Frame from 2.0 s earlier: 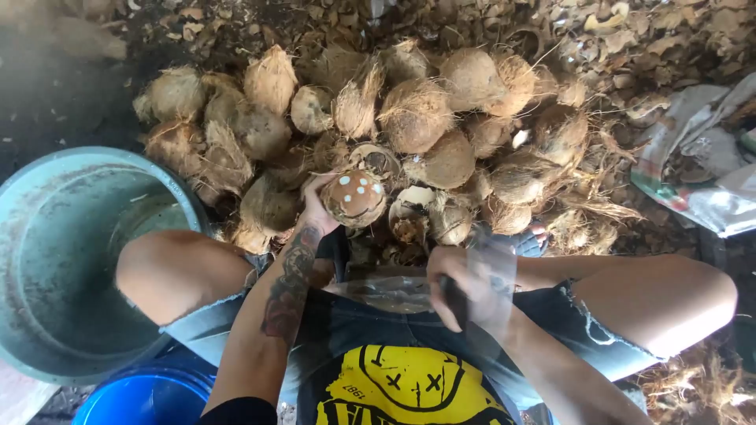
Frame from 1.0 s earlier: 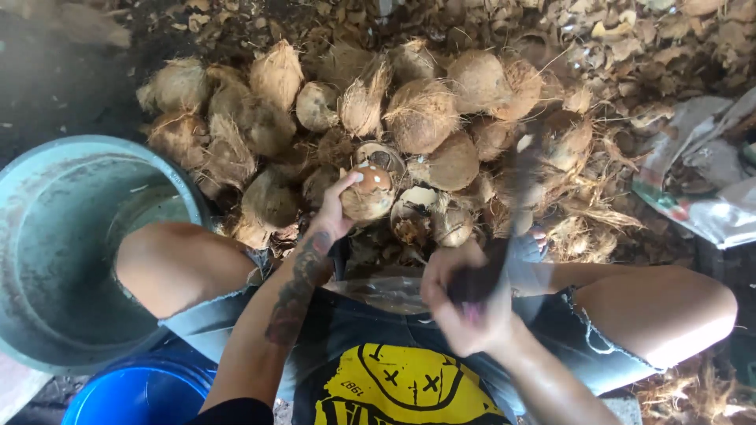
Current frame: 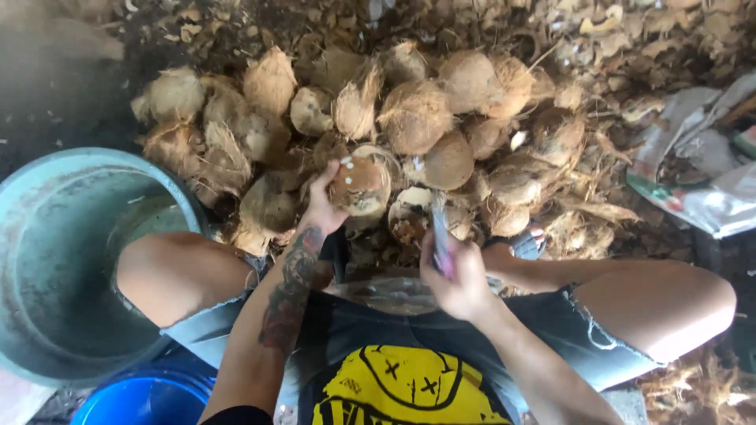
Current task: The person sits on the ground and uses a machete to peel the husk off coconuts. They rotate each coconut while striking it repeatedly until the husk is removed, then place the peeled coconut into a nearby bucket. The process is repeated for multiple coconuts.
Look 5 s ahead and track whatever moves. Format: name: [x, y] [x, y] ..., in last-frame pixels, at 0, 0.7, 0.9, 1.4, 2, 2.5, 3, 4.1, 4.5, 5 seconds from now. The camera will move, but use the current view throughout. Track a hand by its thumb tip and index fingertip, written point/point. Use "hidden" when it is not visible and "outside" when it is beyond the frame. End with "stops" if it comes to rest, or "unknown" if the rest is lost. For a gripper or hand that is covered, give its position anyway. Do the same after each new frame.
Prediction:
curved machete: [441, 230] [505, 285] [423, 226] [428, 237] [426, 221] [427, 229] [445, 243] [422, 238] [427, 235] [550, 214]
brown coconut with white spots: [360, 185] [355, 195] [345, 181] [357, 189] [351, 184] [357, 195] [362, 198] [363, 209] [366, 207] [358, 191]
left hand: [337, 162]/[353, 164] [334, 170]/[351, 175] [309, 152]/[334, 147] [332, 162]/[350, 167] [332, 156]/[351, 160] [341, 164]/[353, 166] [340, 168]/[354, 170] [367, 180]/[365, 186] [363, 186]/[366, 187] [340, 170]/[358, 170]
right hand: [423, 260]/[419, 259] [419, 273]/[418, 274] [424, 271]/[427, 284] [415, 277]/[415, 284] [421, 276]/[420, 284] [430, 275]/[435, 288] [432, 273]/[435, 287] [440, 280]/[445, 288] [437, 275]/[444, 287] [434, 278]/[439, 279]

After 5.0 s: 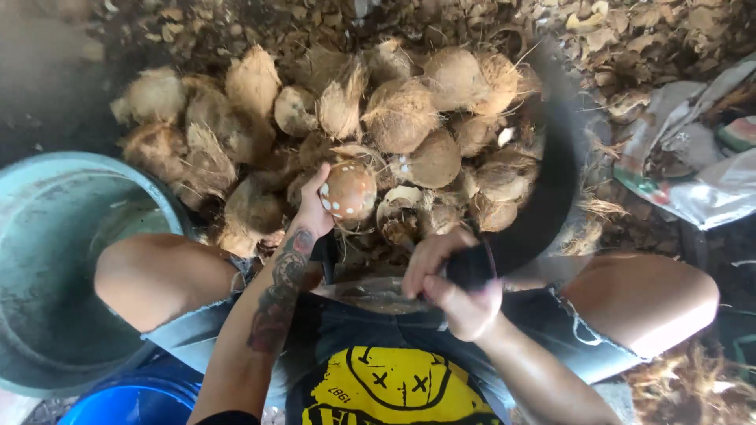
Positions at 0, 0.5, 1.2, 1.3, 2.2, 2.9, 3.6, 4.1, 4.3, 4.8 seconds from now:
curved machete: [537, 213] [386, 225] [394, 227] [419, 235] [421, 249] [412, 223] [422, 208] [427, 233] [466, 221] [434, 231]
left hand: [329, 170]/[348, 169] [338, 164]/[352, 161] [332, 166]/[348, 167] [333, 171]/[349, 176] [324, 169]/[339, 173] [326, 160]/[348, 165] [329, 168]/[337, 169] [315, 157]/[336, 157] [327, 159]/[346, 166] [336, 173]/[350, 177]
right hand: [423, 279]/[427, 280] [402, 282]/[404, 279] [402, 277]/[408, 291] [406, 266]/[408, 282] [407, 280]/[409, 286] [409, 270]/[413, 284] [397, 282]/[409, 288] [415, 267]/[417, 276] [437, 276]/[418, 266] [406, 268]/[403, 277]

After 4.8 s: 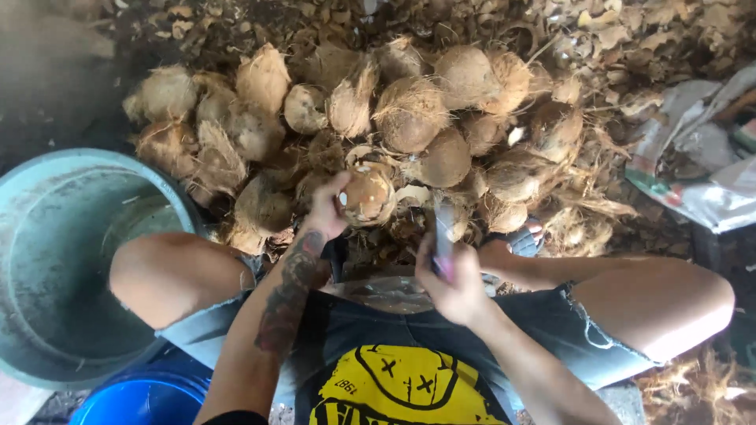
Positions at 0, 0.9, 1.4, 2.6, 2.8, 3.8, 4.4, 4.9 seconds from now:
curved machete: [443, 230] [414, 239] [405, 233] [476, 155] [489, 143] hidden hidden hidden
brown coconut with white spots: [364, 195] [355, 180] [347, 193] [368, 188] [362, 200] outside [116, 316] [132, 311]
left hand: [343, 171]/[357, 176] [337, 170]/[340, 156] [326, 172]/[340, 168] [340, 161]/[366, 164] [351, 172]/[368, 180] [13, 198]/[31, 179] [156, 300]/[123, 286] [154, 293]/[147, 284]
right hand: [416, 267]/[413, 276] [406, 274]/[405, 273] [425, 273]/[425, 277] [445, 207]/[459, 187] [465, 183]/[476, 181] [22, 185]/[33, 147] [204, 250]/[207, 246] [197, 251]/[201, 251]

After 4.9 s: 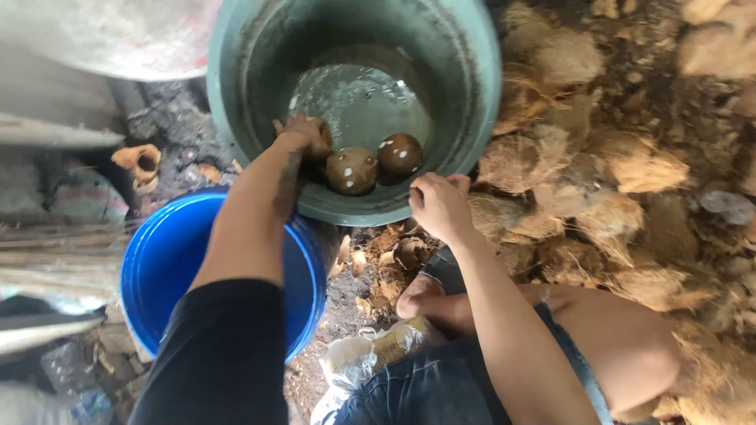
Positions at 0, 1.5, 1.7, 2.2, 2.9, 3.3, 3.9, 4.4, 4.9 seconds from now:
brown coconut with white spots: [312, 142] [381, 262] [381, 262] hidden hidden hidden hidden hidden hidden
tan fibrous coconut: hidden outside outside outside outside outside [624, 391] outside [564, 364]
left hand: [328, 140]/[327, 122] outside outside [624, 412]/[591, 383] outside outside [638, 351]/[610, 355] [593, 365]/[578, 364] [578, 339]/[571, 332]
right hand: [414, 191]/[412, 190] outside outside outside outside outside outside outside outside

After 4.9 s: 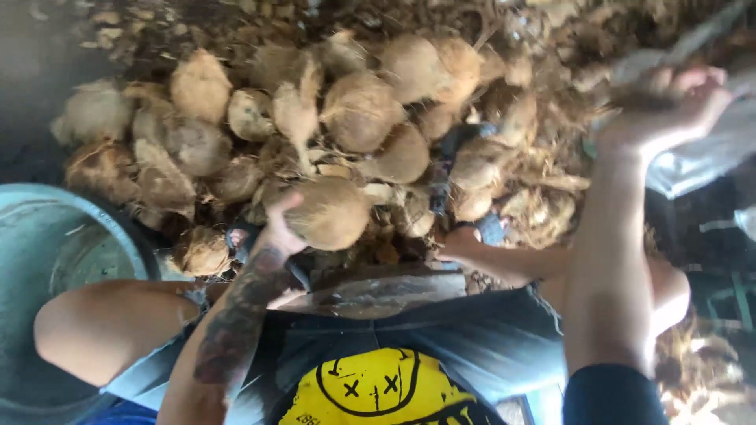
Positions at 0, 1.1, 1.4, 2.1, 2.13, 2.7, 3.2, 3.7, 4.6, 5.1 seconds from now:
curved machete: [449, 153] [454, 144] [486, 117] [385, 233] [393, 227] [413, 214] [379, 233] [382, 220] [355, 225] [470, 280]
tan fibrous coconut: [327, 213] [293, 196] [296, 190] [302, 198] [301, 195] [301, 190] [306, 200] stops
left hand: [307, 194]/[322, 187] [255, 176]/[283, 168] [258, 173]/[283, 166] [270, 183]/[284, 173] [271, 182]/[285, 173] [270, 186]/[289, 173] [287, 186]/[287, 169] [254, 179]/[284, 168] [267, 183]/[292, 177] [264, 180]/[290, 176]
right hand: [703, 82]/[673, 100] [433, 181]/[441, 174] [466, 145]/[460, 144] [375, 298]/[373, 293] [372, 303]/[367, 297] [371, 293]/[372, 291] [369, 298]/[371, 308] [379, 279]/[379, 289] [370, 276]/[375, 278] [377, 281]/[374, 285]

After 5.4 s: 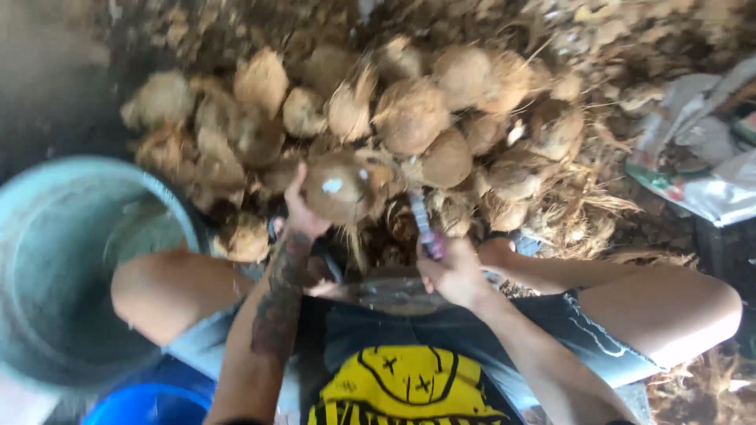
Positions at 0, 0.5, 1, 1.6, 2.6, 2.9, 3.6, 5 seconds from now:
curved machete: [422, 218] [417, 222] [410, 226] [427, 219] [419, 242] [580, 317] [395, 224] [474, 207]
left hand: [307, 159]/[338, 158] [309, 169]/[332, 171] [310, 166]/[335, 165] [320, 162]/[339, 161] [306, 164]/[332, 161] [320, 173]/[340, 172] [322, 169]/[347, 173] [299, 166]/[323, 158]
right hand: [416, 262]/[424, 278] [426, 274]/[426, 279] [419, 277]/[421, 286] [421, 269]/[423, 280] [419, 282]/[421, 290] [417, 270]/[416, 272] [414, 264]/[419, 269] [432, 252]/[425, 259]

